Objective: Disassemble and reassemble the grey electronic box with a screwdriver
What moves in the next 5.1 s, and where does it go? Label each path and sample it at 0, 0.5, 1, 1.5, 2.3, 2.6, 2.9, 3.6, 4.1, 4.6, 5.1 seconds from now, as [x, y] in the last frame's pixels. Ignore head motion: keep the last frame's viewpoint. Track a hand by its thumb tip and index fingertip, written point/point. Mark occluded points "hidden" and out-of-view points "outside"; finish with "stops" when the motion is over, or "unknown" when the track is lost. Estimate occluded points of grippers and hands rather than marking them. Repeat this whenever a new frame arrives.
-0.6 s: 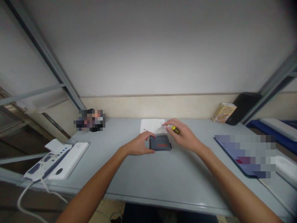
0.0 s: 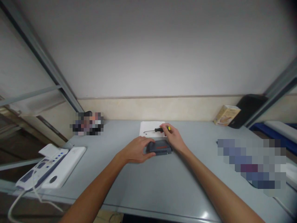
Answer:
black and yellow screwdriver: [160, 129] [161, 130] [161, 131] [163, 129] [163, 129] [162, 130] [162, 130] [184, 123] [182, 126] [176, 124] [179, 125]
grey vented box cover: [160, 146] [157, 141] [157, 140] [157, 140] [157, 140] [157, 140] [157, 140] [158, 140] stops
left hand: [154, 156]/[156, 144] [149, 139]/[150, 145] [143, 136]/[147, 134] [144, 135]/[147, 132] [146, 135]/[146, 136] [145, 134]/[146, 135] [146, 134]/[147, 135] [155, 143]/[156, 136] [156, 146]/[159, 141] [157, 145]/[161, 142] [157, 146]/[162, 142]
right hand: [162, 125]/[159, 127] [165, 125]/[161, 128] [165, 125]/[162, 128] [168, 122]/[165, 126] [167, 123]/[164, 127] [167, 123]/[164, 127] [168, 123]/[164, 126] [194, 113]/[187, 117] [187, 115]/[185, 120] [181, 120]/[173, 111] [181, 115]/[181, 120]

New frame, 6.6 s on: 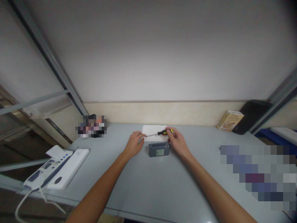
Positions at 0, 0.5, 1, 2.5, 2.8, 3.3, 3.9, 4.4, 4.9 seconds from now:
black and yellow screwdriver: [162, 133] [162, 133] [164, 131] [171, 131] [169, 133] [163, 134] [157, 133] [172, 125] [162, 134]
left hand: [143, 138]/[147, 136] [143, 138]/[147, 136] [145, 138]/[147, 135] [148, 139]/[152, 138] [151, 146]/[155, 142] [152, 147]/[156, 143] [151, 148]/[155, 142] [149, 143]/[152, 135] [143, 139]/[147, 136]
right hand: [166, 130]/[164, 129] [166, 130]/[164, 129] [169, 127]/[167, 127] [178, 123]/[174, 125] [174, 125]/[172, 127] [167, 129]/[163, 122] [161, 132]/[157, 123] [178, 123]/[175, 123] [165, 133]/[165, 131]

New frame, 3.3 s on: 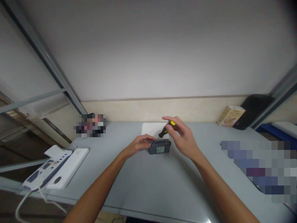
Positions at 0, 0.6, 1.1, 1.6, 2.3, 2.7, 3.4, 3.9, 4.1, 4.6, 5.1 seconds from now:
black and yellow screwdriver: [164, 131] [157, 130] [173, 122] [162, 132] stops
left hand: [152, 145]/[156, 141] [151, 146]/[156, 140] [150, 141]/[152, 133] [143, 137]/[148, 134] [144, 136]/[148, 134] [146, 136]/[147, 134] [146, 135]/[147, 135] [147, 137]/[148, 136] stops
right hand: [167, 126]/[163, 119] [161, 129]/[157, 120] [178, 120]/[176, 120] [166, 130]/[166, 128] stops

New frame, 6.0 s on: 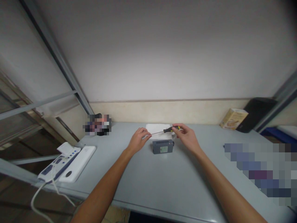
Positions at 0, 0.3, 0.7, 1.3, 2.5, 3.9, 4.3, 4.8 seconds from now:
black and yellow screwdriver: [168, 129] [167, 130] [168, 129] [168, 129] [169, 129] [169, 129] [175, 125] [178, 124]
left hand: [151, 136]/[152, 136] [151, 136]/[152, 136] [151, 135]/[152, 136] [151, 134]/[152, 135] [151, 134]/[152, 135] [152, 135]/[153, 134] [157, 143]/[157, 140] [161, 146]/[160, 148]
right hand: [172, 128]/[172, 126] [172, 128]/[172, 126] [174, 127]/[173, 126] [174, 127]/[173, 125] [174, 127]/[174, 125] [174, 126]/[174, 124] [180, 123]/[180, 122] [183, 122]/[183, 121]

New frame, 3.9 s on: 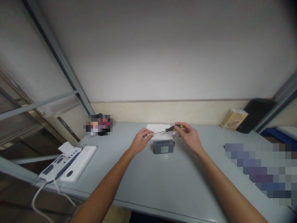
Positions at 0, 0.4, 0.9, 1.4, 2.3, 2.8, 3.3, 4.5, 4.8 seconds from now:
black and yellow screwdriver: [170, 129] [176, 126] [179, 125] [180, 124] [181, 124] stops
grey electronic box body with circuit board: [164, 148] [163, 148] [166, 147] [166, 149] [167, 154] [167, 151] [165, 147] stops
grey vented box cover: [164, 142] [163, 142] [166, 142] [166, 141] [168, 161] [167, 151] [165, 146] stops
left hand: [152, 135]/[154, 134] [158, 143]/[158, 140] [162, 147]/[161, 148] [160, 144]/[159, 143] [162, 165]/[165, 148] [161, 148]/[163, 147] [159, 140]/[156, 149] [163, 149]/[165, 141] [163, 149]/[165, 141]
right hand: [175, 126]/[175, 124] [181, 124]/[181, 122] [184, 123]/[184, 121] [185, 122]/[185, 121] [186, 122]/[187, 120] [187, 121]/[187, 120] [188, 121]/[189, 119] [190, 122]/[187, 113] [187, 122]/[185, 116]

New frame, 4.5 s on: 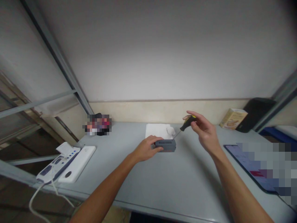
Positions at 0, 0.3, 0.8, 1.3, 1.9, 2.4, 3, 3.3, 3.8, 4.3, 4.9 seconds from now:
black and yellow screwdriver: [186, 125] [185, 124] [188, 124] [187, 126] [188, 126] [181, 124] [169, 130] [166, 132] stops
left hand: [163, 149]/[165, 141] [163, 149]/[165, 141] [163, 148]/[168, 140] [166, 150]/[172, 144] [166, 151]/[173, 143] [168, 151]/[175, 144] [145, 131]/[149, 129] [147, 136]/[150, 132] [149, 137]/[149, 134] [149, 137]/[150, 137] [146, 135]/[148, 133]
right hand: [191, 122]/[188, 112] [188, 122]/[186, 115] [190, 119]/[190, 115] [189, 119]/[189, 114] [192, 118]/[192, 115] [185, 120]/[186, 117] [173, 129]/[175, 127] [169, 132]/[171, 129] stops

